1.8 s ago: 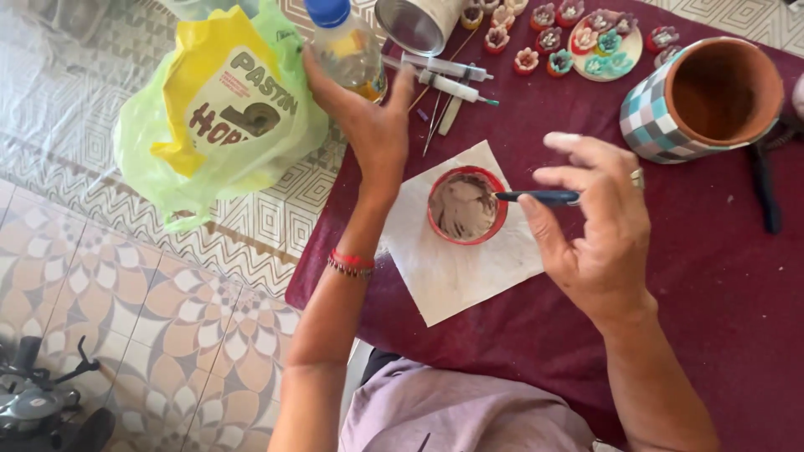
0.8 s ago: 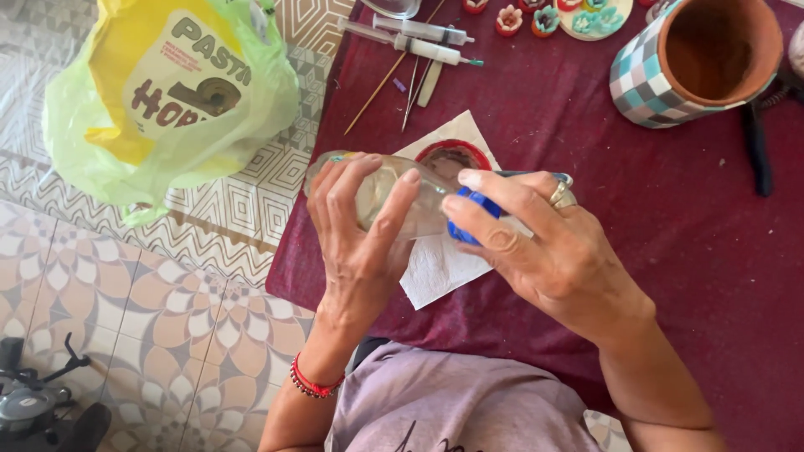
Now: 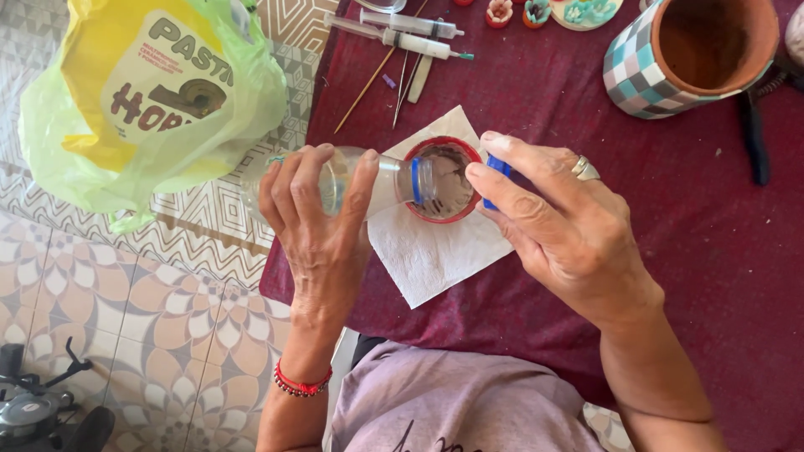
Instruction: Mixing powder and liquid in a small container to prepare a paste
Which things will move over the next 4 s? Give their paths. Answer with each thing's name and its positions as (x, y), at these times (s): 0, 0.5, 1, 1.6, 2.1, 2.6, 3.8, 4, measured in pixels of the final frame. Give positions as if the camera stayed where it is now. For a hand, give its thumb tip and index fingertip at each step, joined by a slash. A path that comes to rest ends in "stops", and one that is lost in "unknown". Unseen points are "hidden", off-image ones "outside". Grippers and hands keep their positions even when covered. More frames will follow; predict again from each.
utensil with dark blue handle: (511, 171) (511, 171) (511, 171) (511, 171) (511, 171) hidden (491, 176) (481, 191)
clear plastic bottle: (339, 185) (337, 182) (334, 180) (332, 179) (353, 186) (376, 203) (295, 37) (297, 56)
blue bottle cap: (498, 180) (500, 178) (500, 178) (506, 178) (492, 181) (452, 209) outside outside
left hand: (346, 174)/(372, 155) (339, 170)/(371, 153) (344, 171)/(371, 152) (343, 171)/(369, 152) (363, 210)/(359, 154) (396, 221)/(403, 176) (345, 55)/(247, 28) (414, 225)/(329, 136)
right hand: (483, 193)/(475, 170) (484, 192)/(477, 168) (487, 189)/(475, 167) (489, 189)/(479, 164) (479, 207)/(479, 158) (464, 231)/(457, 196) (478, 193)/(488, 171) (455, 197)/(458, 178)

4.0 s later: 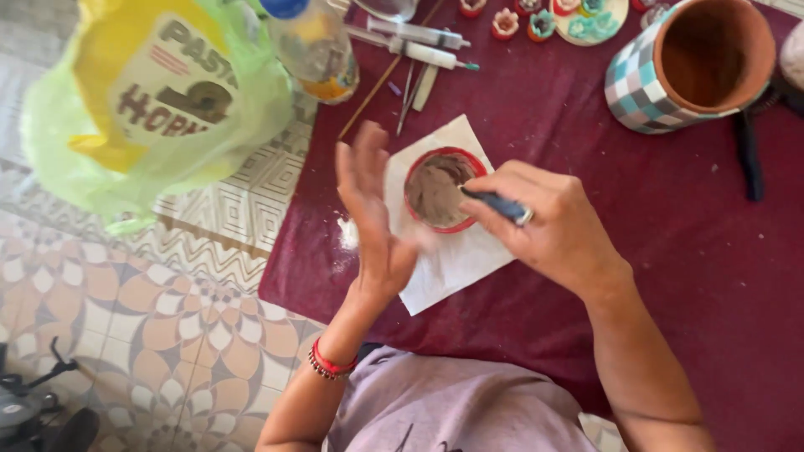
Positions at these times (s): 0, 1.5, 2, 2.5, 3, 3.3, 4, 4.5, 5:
small red cup: (445, 190) (429, 194) (432, 194) (436, 189) (435, 189) (436, 190) (435, 186) (440, 193) (433, 197)
utensil with dark blue handle: (492, 201) (453, 195) (468, 181) (453, 226) (476, 183) (477, 179) (443, 247) (483, 242) (474, 232)
left hand: (425, 233)/(343, 142) (469, 227)/(427, 160) (468, 223)/(424, 158) (461, 217)/(425, 161) (464, 226)/(421, 157) (468, 227)/(424, 159) (464, 220)/(424, 157) (470, 230)/(423, 158) (469, 226)/(423, 159)
right hand: (466, 206)/(469, 187) (431, 189)/(430, 191) (445, 179)/(463, 200) (429, 210)/(436, 228) (448, 182)/(465, 202) (454, 183)/(462, 204) (427, 237)/(419, 233) (458, 248)/(435, 235) (485, 231)/(447, 226)

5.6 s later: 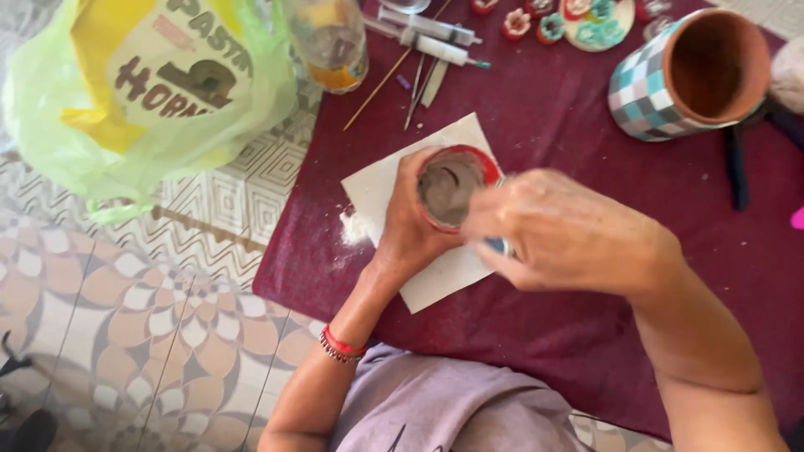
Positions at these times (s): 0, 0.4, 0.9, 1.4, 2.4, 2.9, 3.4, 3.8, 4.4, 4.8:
small red cup: (456, 187) (448, 214) (470, 201) (460, 202) (472, 210) (469, 209) (473, 212) (471, 212) (468, 208) (461, 203)
utensil with dark blue handle: (494, 244) (460, 188) (516, 225) (504, 255) (499, 281) (524, 234) (519, 273) (521, 254) (514, 253) (494, 278)
left hand: (479, 219)/(433, 148) (487, 230)/(460, 162) (486, 228)/(448, 164) (452, 249)/(451, 158) (472, 206)/(450, 178) (469, 205)/(443, 174) (473, 205)/(448, 175) (466, 206)/(446, 182) (472, 208)/(448, 174) (467, 212)/(440, 168)
right hand: (467, 238)/(466, 238) (435, 199)/(464, 210) (490, 225)/(484, 205) (485, 258)/(474, 236) (477, 263)/(461, 249) (502, 227)/(488, 222) (497, 261)/(484, 257) (507, 267)/(502, 251) (494, 246)/(488, 229) (480, 268)/(466, 246)

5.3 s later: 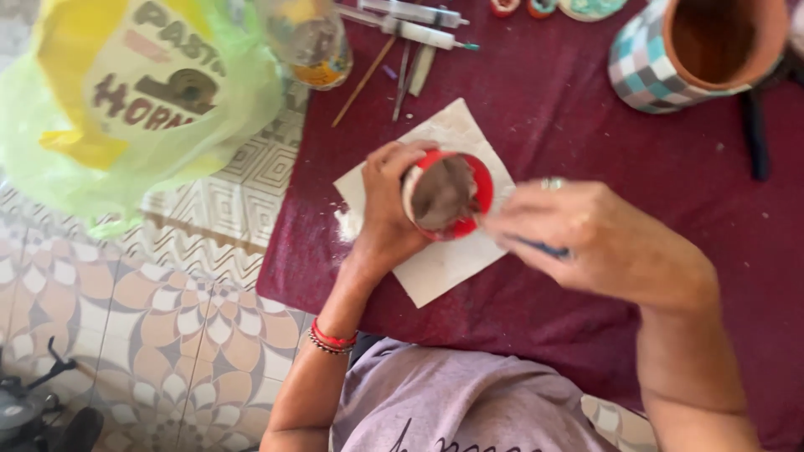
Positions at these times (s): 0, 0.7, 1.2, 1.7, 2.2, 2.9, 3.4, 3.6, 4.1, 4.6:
small red cup: (447, 195) (451, 175) (450, 193) (447, 194) (453, 198) (454, 198) (456, 193) (454, 197) (452, 190) (447, 183)
utensil with dark blue handle: (521, 241) (461, 238) (494, 225) (518, 207) (519, 225) (511, 242) (485, 229) (520, 234) (502, 206) (466, 245)
left hand: (461, 208)/(427, 157) (461, 215)/(418, 143) (452, 230)/(431, 152) (457, 223)/(432, 148) (463, 230)/(438, 158) (464, 229)/(439, 157) (461, 226)/(437, 155) (457, 226)/(436, 155) (452, 224)/(432, 150) (453, 224)/(424, 146)
right hand: (490, 244)/(470, 227) (447, 236)/(444, 218) (479, 222)/(474, 209) (504, 228)/(527, 210) (500, 233)/(520, 210) (480, 245)/(479, 220) (455, 220)/(451, 205) (476, 220)/(469, 210) (470, 197)/(467, 185) (443, 226)/(442, 209)

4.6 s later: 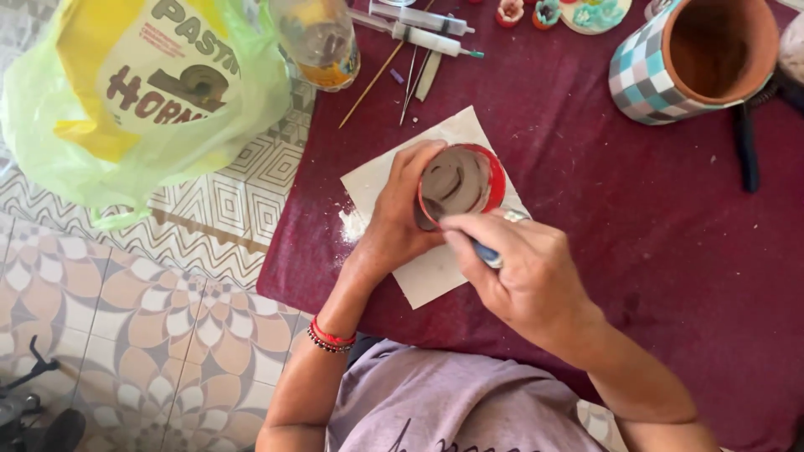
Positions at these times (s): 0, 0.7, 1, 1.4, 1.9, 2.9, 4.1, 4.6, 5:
utensil with dark blue handle: (475, 246) (463, 194) (455, 194) (480, 168) (546, 148) stops
clear plastic bottle: (318, 43) (318, 43) (318, 43) (318, 43) (309, 34) (372, 171) (359, 186) stops
blue bottle cap: outside outside outside outside outside (462, 161) (511, 143) stops
left hand: (463, 225)/(437, 148) (459, 217)/(434, 144) (458, 217)/(430, 144) (447, 224)/(424, 134) (354, 55)/(244, 10) (384, 200)/(399, 129) (351, 184)/(397, 158) (353, 186)/(398, 157) (366, 183)/(400, 154)
right hand: (458, 225)/(457, 209) (442, 188)/(449, 171) (436, 192)/(443, 177) (483, 149)/(487, 130) (328, 42)/outside (465, 184)/(441, 185) (502, 177)/(491, 167) stops

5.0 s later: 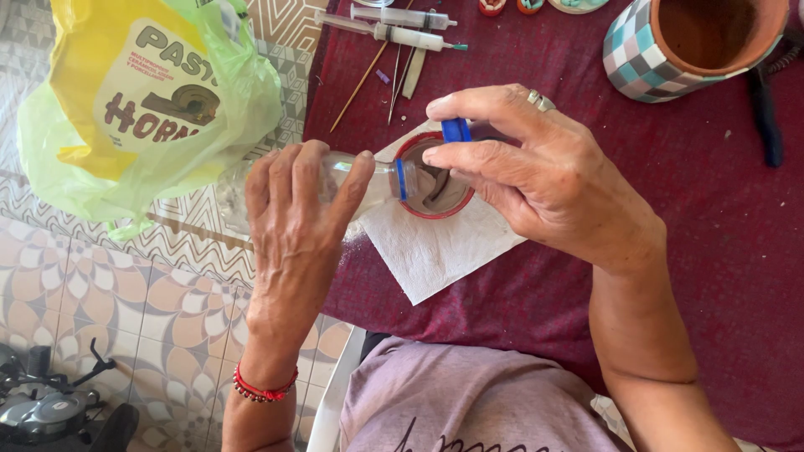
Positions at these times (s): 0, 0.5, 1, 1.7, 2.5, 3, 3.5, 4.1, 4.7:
utensil with dark blue handle: (481, 136) (481, 136) (481, 136) (481, 136) (455, 156) (460, 188) (414, 182) (433, 159) (453, 177)
clear plastic bottle: (329, 183) (328, 185) (356, 194) (355, 172) (276, 57) stops
blue bottle cap: (456, 131) (453, 128) (412, 189) (416, 163) outside hidden hidden hidden hidden
left hand: (336, 183)/(364, 153) (324, 187)/(362, 155) (364, 226)/(371, 158) (375, 168)/(344, 137) (332, 91)/(244, 69) (464, 208)/(371, 136) (455, 214)/(373, 140) (457, 212)/(373, 140) (459, 212)/(381, 140)
right hand: (452, 166)/(434, 156) (448, 168)/(427, 144) (431, 204)/(400, 189) (408, 222)/(431, 118) (446, 164)/(455, 142) (438, 197)/(433, 182) (398, 189)/(400, 186) (414, 161)/(419, 172) (435, 171)/(432, 171)

